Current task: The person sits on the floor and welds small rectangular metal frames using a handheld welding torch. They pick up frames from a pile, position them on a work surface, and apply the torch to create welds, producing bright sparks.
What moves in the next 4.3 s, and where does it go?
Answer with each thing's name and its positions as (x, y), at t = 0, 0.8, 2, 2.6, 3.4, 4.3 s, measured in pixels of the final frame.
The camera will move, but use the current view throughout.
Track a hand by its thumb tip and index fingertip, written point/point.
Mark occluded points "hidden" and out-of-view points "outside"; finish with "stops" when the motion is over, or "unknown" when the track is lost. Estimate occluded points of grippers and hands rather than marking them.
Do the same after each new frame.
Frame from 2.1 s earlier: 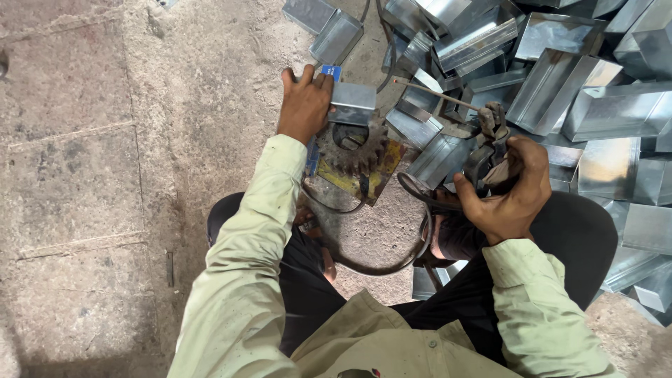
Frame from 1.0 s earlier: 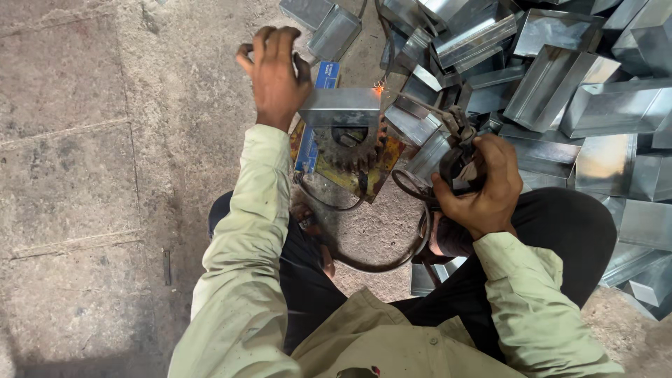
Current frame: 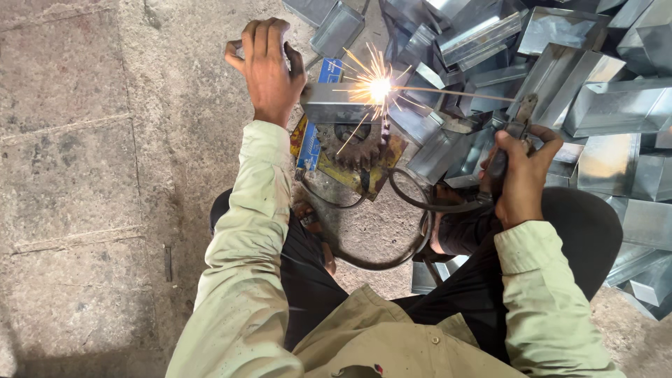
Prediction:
welding electrode holder with rod: (508, 147) (458, 153) (461, 155) (491, 155) (492, 145) (479, 154)
rectangular sheet metal frame: (341, 103) (341, 103) (341, 103) (353, 107) (351, 126) (347, 94)
left hand: (288, 51)/(286, 27) (302, 58)/(301, 32) (300, 54)/(302, 33) (347, 118)/(349, 80) (332, 113)/(335, 100) (342, 119)/(347, 103)
right hand: (496, 141)/(528, 131) (437, 179)/(474, 145) (440, 182)/(477, 148) (458, 172)/(511, 144) (459, 169)/(516, 137) (451, 180)/(494, 143)

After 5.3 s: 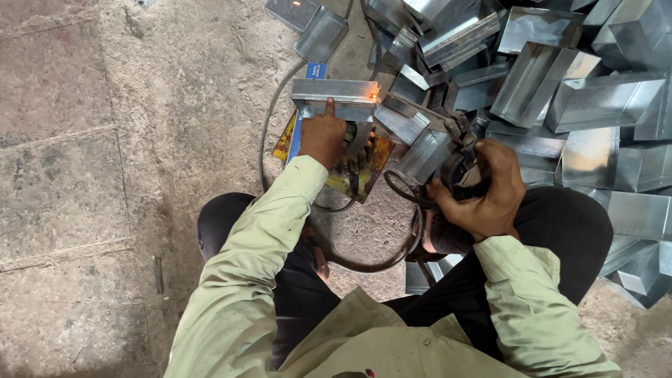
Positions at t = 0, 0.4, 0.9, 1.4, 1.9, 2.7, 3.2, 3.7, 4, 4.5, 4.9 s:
welding electrode holder with rod: (462, 153) (455, 156) (455, 153) (461, 142) (368, 143) (361, 136) (373, 132) (473, 106) (517, 97) (614, 107) (671, 129)
rectangular sheet metal frame: (335, 100) (333, 99) (333, 100) (337, 103) (359, 100) (357, 97) (356, 96) (338, 104) (342, 112) outside outside
left hand: (333, 139)/(335, 131) (333, 138)/(335, 130) (335, 133)/(337, 125) (345, 137)/(339, 134) (369, 153)/(364, 136) (371, 149)/(361, 138) (365, 149)/(352, 123) (335, 111)/(335, 101) (334, 106)/(336, 105) outside (446, 107)/(453, 77)
right hand: (437, 180)/(479, 144) (434, 180)/(470, 144) (436, 178)/(469, 145) (429, 168)/(484, 135) (360, 169)/(381, 130) (351, 168)/(362, 132) (361, 159)/(386, 122) (435, 127)/(498, 102) (473, 129)/(543, 106) (572, 124)/(641, 110) (639, 131)/outside

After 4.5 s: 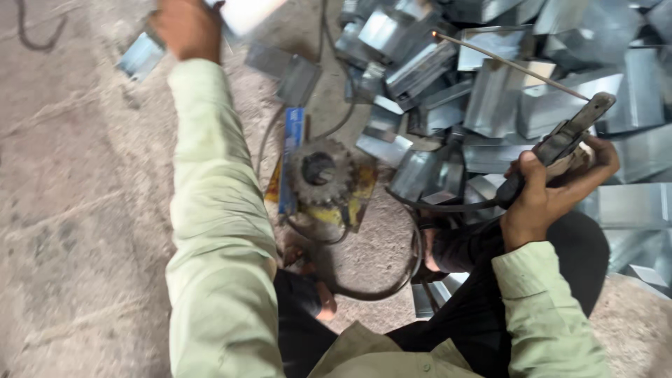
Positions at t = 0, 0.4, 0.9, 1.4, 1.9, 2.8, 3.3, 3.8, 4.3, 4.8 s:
welding electrode holder with rod: (556, 145) (613, 160) (638, 167) (540, 154) (409, 175) (404, 170) (402, 167) (399, 164) (418, 161) (425, 165)
rectangular sheet metal frame: (248, 11) outside outside outside outside hidden hidden hidden hidden hidden
rectangular sheet metal frame: (498, 98) (498, 98) (502, 105) (353, 145) (313, 147) (309, 146) (306, 145) (306, 145) (306, 145) (316, 141)
left hand: (229, 18)/(210, 13) (426, 143)/(429, 116) (498, 128)/(492, 120) (350, 158)/(339, 125) (311, 158)/(308, 128) (265, 108)/(252, 90) (260, 107)/(254, 94) (261, 107)/(256, 96) (249, 101)/(240, 88) (313, 149)/(306, 127)
right hand: (523, 162)/(581, 146) (584, 164)/(633, 165) (606, 172)/(655, 178) (500, 167)/(566, 153) (392, 196)/(424, 161) (389, 191)/(402, 168) (388, 190)/(411, 153) (387, 190)/(409, 155) (397, 185)/(428, 151) (403, 185)/(439, 152)

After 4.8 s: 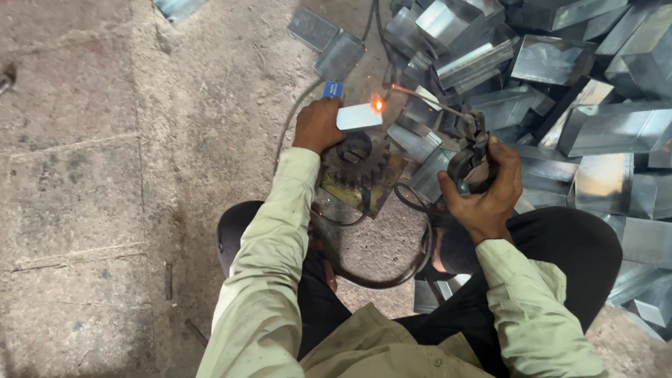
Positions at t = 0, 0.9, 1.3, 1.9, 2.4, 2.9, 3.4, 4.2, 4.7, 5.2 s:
welding electrode holder with rod: (471, 153) (445, 162) (441, 160) (446, 157) (466, 152) (483, 152) (479, 149) (443, 148) stops
rectangular sheet metal frame: (349, 117) (337, 106) (336, 108) (338, 109) (339, 110) (343, 118) (344, 123) stops
left hand: (343, 126)/(338, 101) (336, 105)/(339, 108) (337, 105)/(339, 108) (339, 106)/(343, 111) (339, 107)/(341, 111) (356, 129)/(354, 122) (347, 114)/(358, 97) (316, 94)/(317, 77) (303, 89)/(306, 78) (305, 89)/(308, 80)
right hand: (442, 173)/(490, 141) (426, 186)/(459, 150) (424, 185)/(456, 147) (431, 182)/(453, 148) (439, 175)/(482, 139) (454, 173)/(503, 141) (450, 170)/(497, 139) (424, 170)/(459, 133) stops

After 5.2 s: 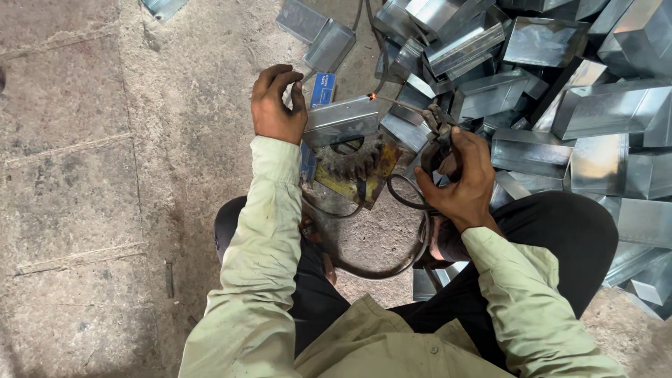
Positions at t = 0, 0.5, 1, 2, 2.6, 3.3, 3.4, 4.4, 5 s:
welding electrode holder with rod: (439, 144) (476, 155) (430, 158) (445, 145) (455, 138) (372, 161) (373, 160) (375, 161) (454, 123)
left hand: (295, 86)/(298, 77) (296, 85)/(299, 77) (298, 89)/(302, 81) (297, 90)/(300, 82) (294, 87)/(297, 79) (200, 73)/(188, 58) (196, 75)/(183, 61) (202, 71)/(185, 64) (268, 87)/(254, 65)
right hand: (419, 167)/(453, 130) (480, 133)/(487, 133) (414, 179)/(445, 146) (423, 165)/(455, 130) (430, 159)/(471, 127) (364, 188)/(381, 146) (364, 187)/(381, 146) (364, 183)/(382, 143) (422, 151)/(477, 116)

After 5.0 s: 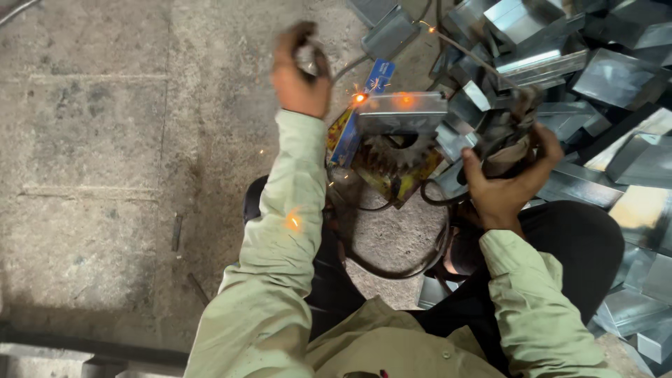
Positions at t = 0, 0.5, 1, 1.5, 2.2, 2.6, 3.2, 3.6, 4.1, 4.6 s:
welding electrode holder with rod: (507, 131) (581, 127) (619, 143) (659, 168) (668, 162) (649, 170) (505, 137) (481, 136) (489, 134) (487, 133)
rectangular sheet metal frame: (402, 112) (395, 96) (390, 114) hidden hidden hidden hidden hidden hidden hidden
rectangular sheet metal frame: hidden hidden (472, 160) (472, 160) (470, 150) (491, 118) (380, 99) (382, 95) stops
left hand: (321, 53)/(314, 27) (382, 99)/(395, 59) (375, 115)/(391, 97) (449, 51)/(451, 7) (451, 172)/(449, 160) (458, 131)/(456, 114) (356, 109)/(361, 73) (362, 111)/(368, 66) (354, 78)/(359, 38) (356, 53)/(359, 20)
right hand: (464, 154)/(535, 129) (541, 133)/(609, 121) (583, 152)/(646, 148) (650, 165)/outside (650, 167)/outside (641, 173)/(671, 166) (470, 159)/(528, 126) (454, 157)/(499, 115) (459, 155)/(507, 114) (460, 155)/(504, 113)

